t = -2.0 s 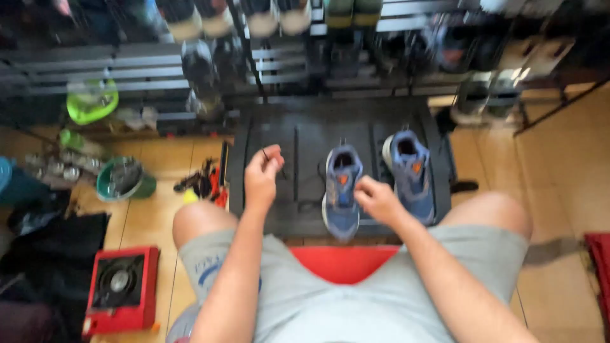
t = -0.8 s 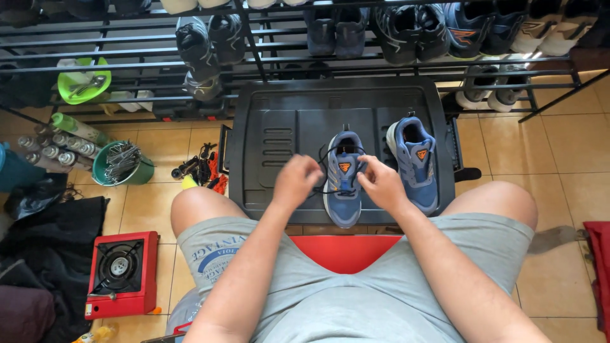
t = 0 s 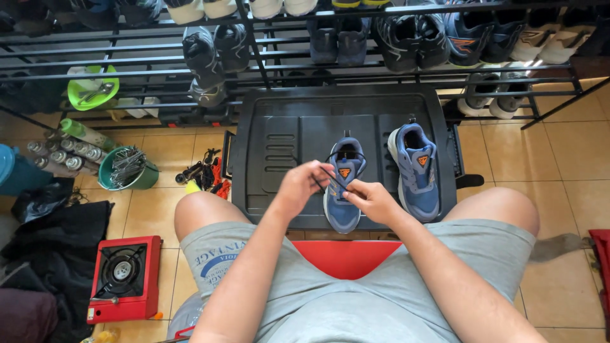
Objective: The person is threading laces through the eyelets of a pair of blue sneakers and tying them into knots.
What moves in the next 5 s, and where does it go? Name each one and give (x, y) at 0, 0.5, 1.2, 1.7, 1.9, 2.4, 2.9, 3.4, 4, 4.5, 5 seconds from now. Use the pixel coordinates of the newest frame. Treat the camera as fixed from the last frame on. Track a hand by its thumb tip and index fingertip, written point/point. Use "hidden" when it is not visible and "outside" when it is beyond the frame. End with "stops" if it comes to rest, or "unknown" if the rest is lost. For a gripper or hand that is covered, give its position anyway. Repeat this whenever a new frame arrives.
black shoelace: (334, 181) (321, 183) (337, 185) (342, 188) (342, 190) stops
left hand: (318, 164)/(319, 175) (228, 142)/(238, 138) (332, 176)/(330, 172) (343, 186)/(344, 182) (342, 185)/(341, 184) (334, 192)/(334, 190) (334, 195)/(333, 194) (336, 196)/(331, 197) (335, 198)/(331, 193) (335, 199)/(331, 195) (338, 203)/(345, 183)
right hand: (346, 195)/(346, 195) (358, 207)/(363, 208) (353, 187)/(351, 169) (350, 187)/(348, 185) (348, 190)/(348, 187) (344, 201)/(348, 196) (346, 196)/(352, 197) (347, 195)/(343, 190) (345, 199)/(340, 197) stops

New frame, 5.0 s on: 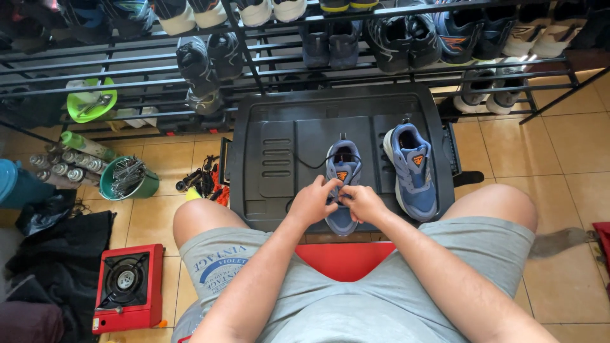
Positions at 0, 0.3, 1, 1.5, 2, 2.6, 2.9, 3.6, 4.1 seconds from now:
left hand: (334, 204)/(340, 184) (327, 200)/(332, 189) (324, 202)/(335, 190) (325, 201)/(336, 188) (324, 198)/(336, 190) (329, 199)/(337, 192) (328, 198)/(338, 191) (330, 198)/(335, 194) (334, 194)/(343, 185)
right hand: (342, 200)/(336, 198) (343, 196)/(341, 197) (369, 167)/(368, 169) (348, 202)/(348, 201) (397, 164)/(400, 164) (347, 204)/(347, 201) (350, 203)/(348, 201) (376, 186)/(380, 185) (358, 205)/(361, 197)

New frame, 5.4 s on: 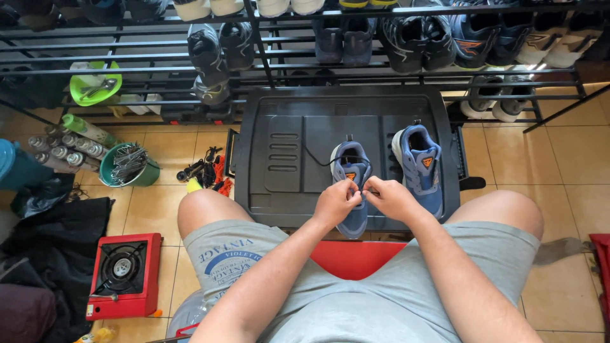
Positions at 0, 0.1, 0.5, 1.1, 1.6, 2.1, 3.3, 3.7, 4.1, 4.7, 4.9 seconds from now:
black shoelace: (358, 193) (359, 194) (346, 197) (348, 197) (357, 197) (350, 193) (352, 203) (352, 198) stops
left hand: (360, 194)/(357, 193) (359, 195)/(356, 193) (301, 162)/(302, 164) (341, 182)/(343, 167) (363, 190)/(364, 189) (306, 156)/(313, 156) (348, 214)/(345, 197) (349, 208)/(346, 194) (355, 201)/(352, 192) (351, 190)/(352, 185) (353, 192)/(353, 187)
right hand: (366, 196)/(367, 193) (366, 194)/(367, 192) (373, 194)/(379, 197) (372, 176)/(366, 173) (364, 179)/(360, 186) (378, 191)/(380, 188) (360, 212)/(363, 204) (358, 202)/(360, 196) (366, 197)/(366, 195) stops

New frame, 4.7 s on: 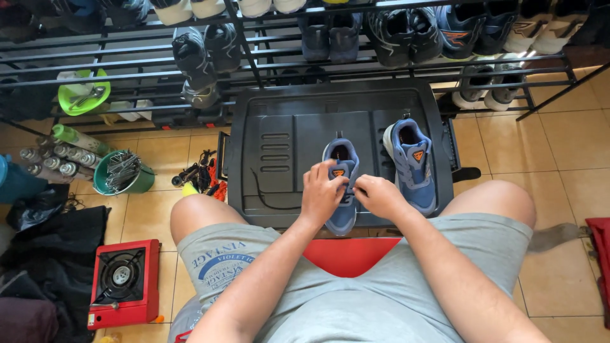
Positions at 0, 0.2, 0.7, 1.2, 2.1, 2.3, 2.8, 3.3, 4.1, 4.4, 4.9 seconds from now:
black shoelace: (348, 193) (349, 194) (347, 194) (345, 193) (327, 190) (327, 189) (351, 191) (346, 195) (354, 188) (338, 192) (323, 195)
left hand: (343, 187)/(343, 182) (345, 188)/(345, 184) (345, 191)/(345, 185) (344, 191)/(342, 186) (241, 156)/(244, 155) (285, 159)/(286, 145) (347, 187)/(342, 185) (342, 185)/(340, 185) (340, 206)/(330, 199) (325, 176)/(328, 188) (251, 148)/(252, 140)
right hand: (355, 190)/(357, 195) (355, 190)/(359, 194) (354, 189)/(363, 193) (349, 192)/(355, 187) (360, 186)/(358, 183) (359, 186)/(352, 180) (358, 187)/(355, 183) (361, 189)/(359, 186) (416, 147)/(429, 144) (339, 196)/(334, 190) (347, 211)/(345, 213)

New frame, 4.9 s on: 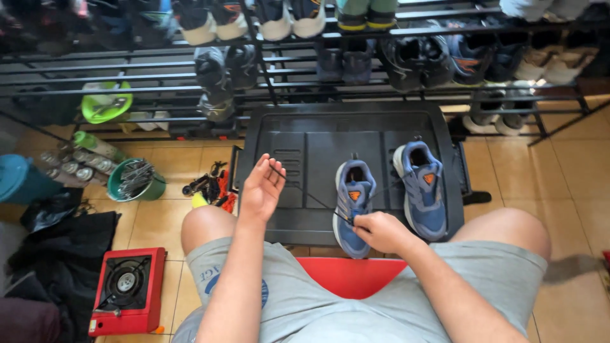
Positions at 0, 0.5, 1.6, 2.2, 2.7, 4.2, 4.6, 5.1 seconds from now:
black shoelace: (334, 212) (329, 210) (347, 214) (350, 215) (349, 214) (351, 211) (360, 205) (350, 213)
left hand: (266, 163)/(267, 155) (269, 163)/(265, 155) (343, 211)/(339, 210) (345, 214)/(343, 210) (349, 215)/(350, 198) (352, 231)/(344, 205) stops
right hand: (358, 229)/(355, 231) (352, 207)/(347, 200) (351, 212)/(352, 207) (350, 214)/(349, 208) (351, 212)/(351, 209) (359, 207)/(358, 208) (395, 192)/(397, 190) (359, 217)/(359, 215)

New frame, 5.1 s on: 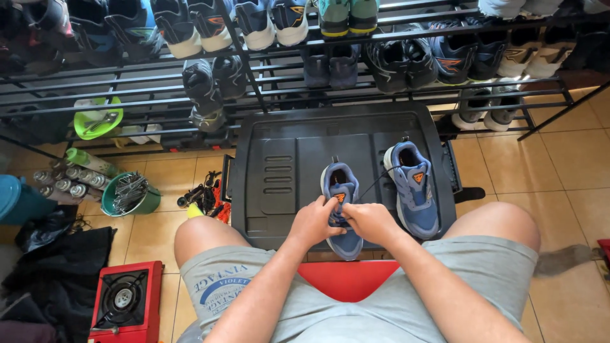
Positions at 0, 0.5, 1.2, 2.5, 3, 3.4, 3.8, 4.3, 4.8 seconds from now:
black shoelace: (341, 216) (350, 216) (340, 212) (356, 214) (352, 219) (348, 217) (347, 215) (350, 214) (340, 209)
left hand: (344, 233)/(335, 210) (342, 206)/(337, 206) (298, 181)/(305, 185) (351, 214)/(346, 207) (349, 236)/(343, 209) (343, 235)/(337, 212) (347, 227)/(336, 210) (348, 204)/(346, 204) (330, 193)/(328, 192)
right hand: (351, 220)/(351, 217) (364, 216)/(364, 221) (369, 212)/(376, 214) (367, 208)/(362, 198) (355, 226)/(358, 218) (356, 217)/(360, 212) (367, 202)/(360, 201) (361, 207)/(353, 195) (375, 200)/(374, 185)

